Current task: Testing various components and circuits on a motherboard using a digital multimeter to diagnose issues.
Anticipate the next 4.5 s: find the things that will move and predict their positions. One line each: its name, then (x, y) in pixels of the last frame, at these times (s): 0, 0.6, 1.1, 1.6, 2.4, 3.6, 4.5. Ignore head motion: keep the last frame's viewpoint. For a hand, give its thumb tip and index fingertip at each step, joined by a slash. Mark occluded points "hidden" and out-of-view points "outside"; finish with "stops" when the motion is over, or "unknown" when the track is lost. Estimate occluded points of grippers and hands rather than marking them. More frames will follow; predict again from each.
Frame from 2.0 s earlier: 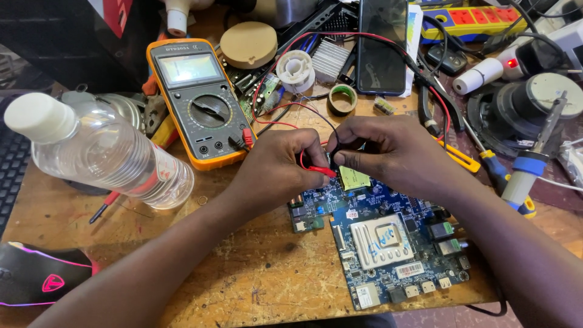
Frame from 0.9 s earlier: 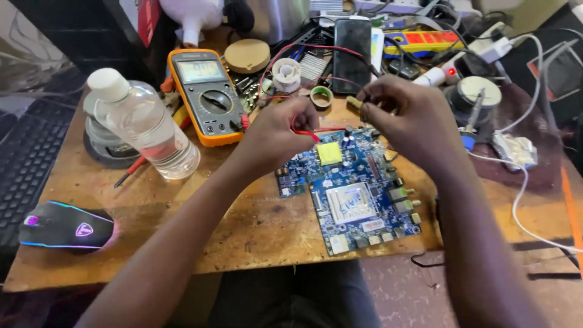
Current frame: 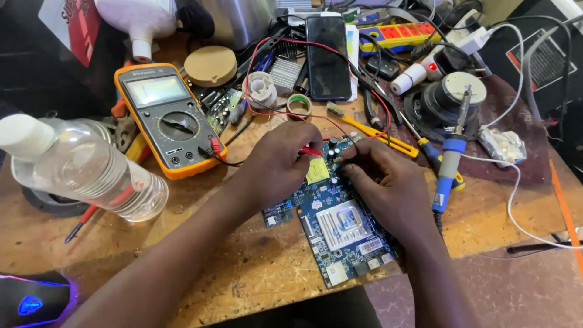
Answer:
blue circuit board: (335, 214) (335, 214) (335, 214) (335, 214) (335, 214) (335, 214) (318, 212)
red multimeter clip probe: (312, 151) hidden hidden hidden hidden (328, 174) (274, 106)
black multimeter clip probe: (346, 161) (346, 160) (346, 157) (345, 163) (346, 158) (342, 158) (293, 128)
left hand: (310, 153)/(322, 147) (318, 148)/(324, 155) (317, 149)/(323, 156) (317, 149)/(324, 159) (317, 148)/(326, 161) (334, 165)/(340, 142) (288, 121)/(270, 140)
right hand: (350, 164)/(342, 152) (345, 167)/(341, 153) (341, 159)/(339, 151) (342, 165)/(341, 156) (343, 159)/(344, 153) (332, 161)/(333, 140) (296, 191)/(308, 153)

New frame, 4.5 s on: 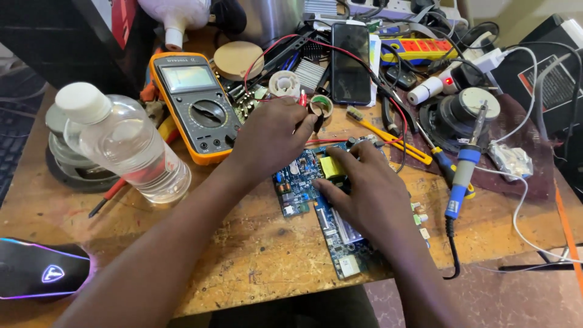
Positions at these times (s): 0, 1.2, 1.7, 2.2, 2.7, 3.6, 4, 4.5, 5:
blue circuit board: (335, 205) (338, 166) (332, 166) (332, 167) (333, 169) (332, 207) stops
red multimeter clip probe: (302, 100) hidden (303, 89) hidden hidden hidden (294, 123) (301, 132) (316, 112)
black multimeter clip probe: (318, 123) hidden hidden hidden hidden (317, 122) (314, 127) (310, 134) (315, 139)
left hand: (314, 115)/(295, 133) (316, 101)/(309, 98) (314, 98)/(316, 103) (307, 100)/(310, 107) (306, 88)/(318, 102) (292, 118)/(305, 116) (289, 131)/(309, 116) (300, 107)/(287, 98) (316, 128)/(306, 120)
right hand: (316, 183)/(329, 148) (436, 138)/(418, 129) (386, 139)/(392, 115) (391, 142)/(390, 118) (401, 144)/(394, 126) (367, 149)/(372, 129) (312, 122)/(311, 102) (309, 141)/(303, 140) (314, 120)/(320, 126)

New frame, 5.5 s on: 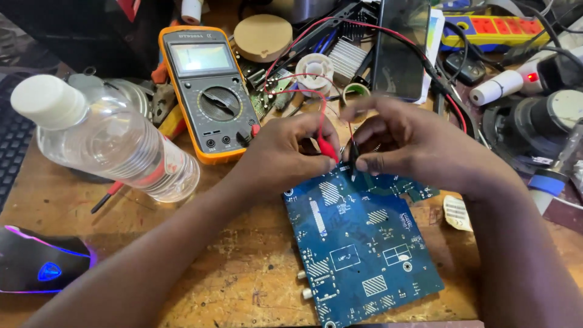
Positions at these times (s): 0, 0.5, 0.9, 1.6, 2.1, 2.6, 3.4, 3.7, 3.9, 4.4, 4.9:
red multimeter clip probe: (327, 149) (322, 166) (322, 165) (326, 177) (326, 176) (321, 172) (318, 137) (319, 136) (320, 136) (335, 144) (351, 157)
black multimeter clip probe: (353, 157) (348, 164) (354, 165) (349, 177) (354, 191) (358, 165) (396, 108) (389, 122) (386, 121) (378, 142) (374, 146)
left hand: (334, 164)/(334, 156) (326, 178)/(327, 170) (329, 179)/(328, 169) (326, 190)/(330, 180) (328, 191)/(332, 178) (325, 190)/(327, 177) (328, 150)/(327, 149) (333, 150)/(330, 148) (331, 148)/(331, 149) (345, 155)/(347, 146) (349, 165)/(363, 150)
right hand: (361, 165)/(340, 124) (351, 172)/(351, 158) (354, 176)/(355, 161) (350, 183)/(354, 172) (359, 194)/(360, 187) (365, 168)/(364, 160) (403, 124)/(378, 102) (378, 136)/(370, 126) (385, 134)/(365, 121) (385, 146)/(368, 141) (381, 150)/(367, 144)

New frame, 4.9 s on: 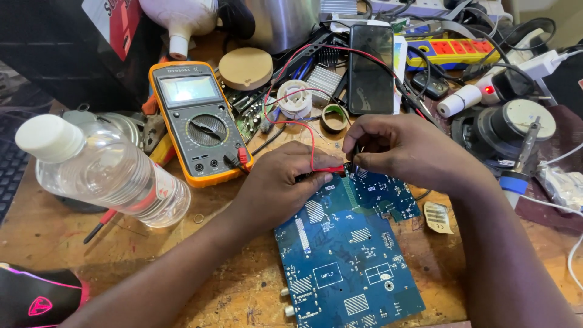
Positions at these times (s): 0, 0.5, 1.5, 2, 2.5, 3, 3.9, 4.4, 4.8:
red multimeter clip probe: (332, 169) (332, 171) (337, 180) (338, 180) (339, 179) (330, 167) (297, 160) stops
black multimeter clip probe: (352, 159) (350, 159) (352, 153) (352, 152) (352, 153) (356, 141) (361, 133) (350, 154) (344, 158)
left hand: (330, 177)/(341, 163) (331, 177)/(344, 162) (335, 182)/(347, 176) (336, 182)/(349, 175) (335, 182)/(349, 174) (331, 174)/(340, 165) (310, 162)/(311, 167) (299, 167)/(316, 164) (297, 167)/(316, 163)
right hand: (358, 162)/(346, 156) (358, 159)/(346, 156) (354, 150)/(344, 145) (353, 150)/(346, 145) (354, 149)/(346, 147) (362, 135)/(351, 134) (364, 141)/(346, 131) (350, 151)/(337, 148) (347, 157)/(333, 154)

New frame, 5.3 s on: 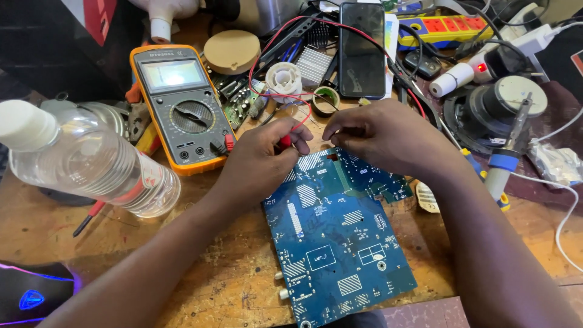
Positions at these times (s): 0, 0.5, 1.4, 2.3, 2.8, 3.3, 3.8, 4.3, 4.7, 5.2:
blue circuit board: (336, 232) (336, 232) (336, 232) (335, 188) (340, 216) stops
red multimeter clip probe: (286, 141) (285, 141) (286, 142) (288, 106) (285, 131) (289, 129) (293, 127) (296, 130) (303, 130) (306, 130)
left hand: (292, 151)/(308, 144) (293, 150)/(308, 144) (293, 150)/(308, 145) (290, 131)/(293, 92) (291, 141)/(301, 122) (295, 140)/(301, 125) (293, 132)/(302, 128) (298, 133)/(304, 127) (303, 133)/(316, 124) (306, 131)/(318, 120)
right hand: (344, 140)/(327, 139) (345, 140)/(329, 142) (346, 143)/(327, 142) (364, 118)/(347, 110) (383, 94)/(366, 89) (396, 93)/(394, 78) (401, 94)/(398, 85) (392, 100)/(395, 86) (385, 96)/(372, 91) (364, 108)/(354, 105)

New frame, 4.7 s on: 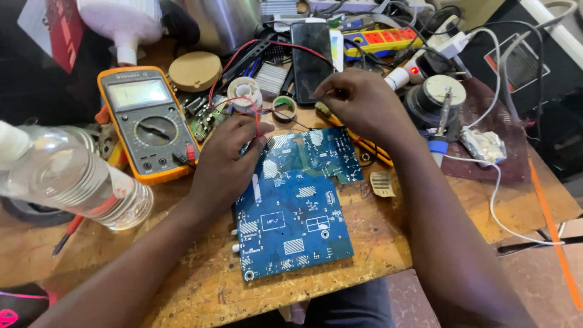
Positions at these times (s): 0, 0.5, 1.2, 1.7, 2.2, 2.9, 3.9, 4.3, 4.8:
red multimeter clip probe: (261, 135) (263, 134) (266, 137) (266, 135) (265, 133) (262, 128) (259, 122) (270, 127) (290, 137)
left hand: (261, 137)/(272, 129) (263, 135)/(273, 125) (264, 136)/(275, 125) (263, 136)/(275, 125) (260, 133)/(271, 123) (253, 130)/(269, 121) (267, 131)/(276, 124) (275, 131)/(282, 122) (297, 143)/(303, 129)
right hand: (328, 100)/(318, 97) (312, 112)/(303, 109) (306, 120)/(297, 118) (317, 104)/(308, 101) (326, 101)/(316, 96) (345, 102)/(338, 96) (314, 118)/(305, 115) (310, 136)/(308, 125) (306, 113)/(298, 110)

